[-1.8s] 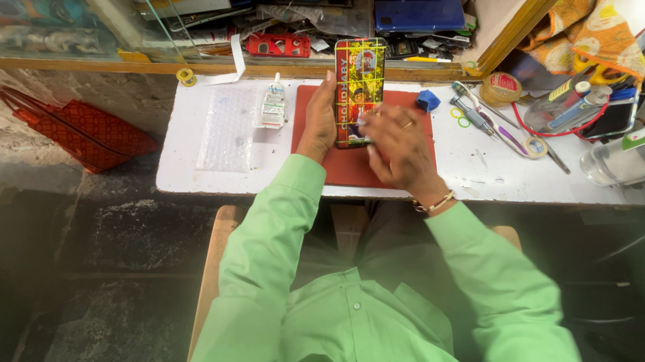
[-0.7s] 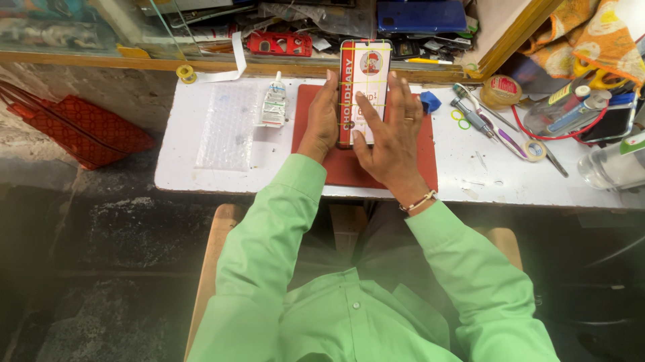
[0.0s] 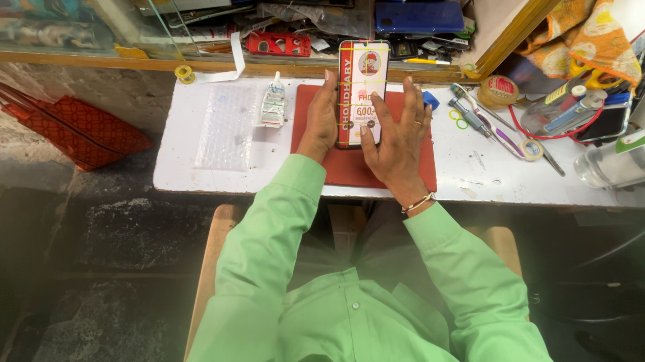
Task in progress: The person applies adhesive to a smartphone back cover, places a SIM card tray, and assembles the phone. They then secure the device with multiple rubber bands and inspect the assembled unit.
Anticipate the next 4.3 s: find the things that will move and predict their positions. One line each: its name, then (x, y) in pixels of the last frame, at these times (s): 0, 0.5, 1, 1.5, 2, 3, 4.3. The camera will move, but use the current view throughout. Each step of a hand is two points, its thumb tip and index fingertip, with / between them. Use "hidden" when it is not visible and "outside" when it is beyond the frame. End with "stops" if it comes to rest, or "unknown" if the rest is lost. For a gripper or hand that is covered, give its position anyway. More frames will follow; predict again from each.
right hand: (361, 129)/(373, 95) (366, 130)/(370, 105) (364, 137)/(364, 120) (365, 145)/(361, 129) (388, 141)/(389, 117) (382, 151)/(372, 129) (389, 121)/(389, 92)

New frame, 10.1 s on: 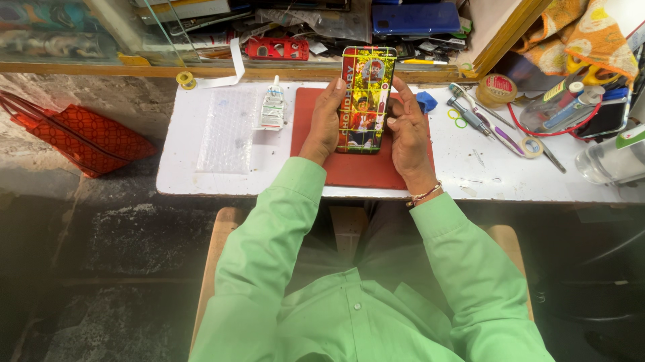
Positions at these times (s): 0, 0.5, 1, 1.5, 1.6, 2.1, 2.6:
smartphone wrapped in rubber bands: (365, 100) (365, 99) (358, 95) (359, 97) (360, 97) (363, 96) (304, 91)
left hand: (339, 79)/(359, 75) (339, 80)/(359, 76) (329, 77)/(347, 71) (332, 78)/(349, 75) (333, 78)/(350, 76) (340, 78)/(352, 67) (283, 78)/(310, 60)
right hand: (393, 125)/(394, 78) (393, 124)/(393, 78) (395, 118)/(386, 92) (397, 114)/(385, 89) (403, 108)/(385, 93) (379, 111)/(383, 104) (355, 148)/(359, 103)

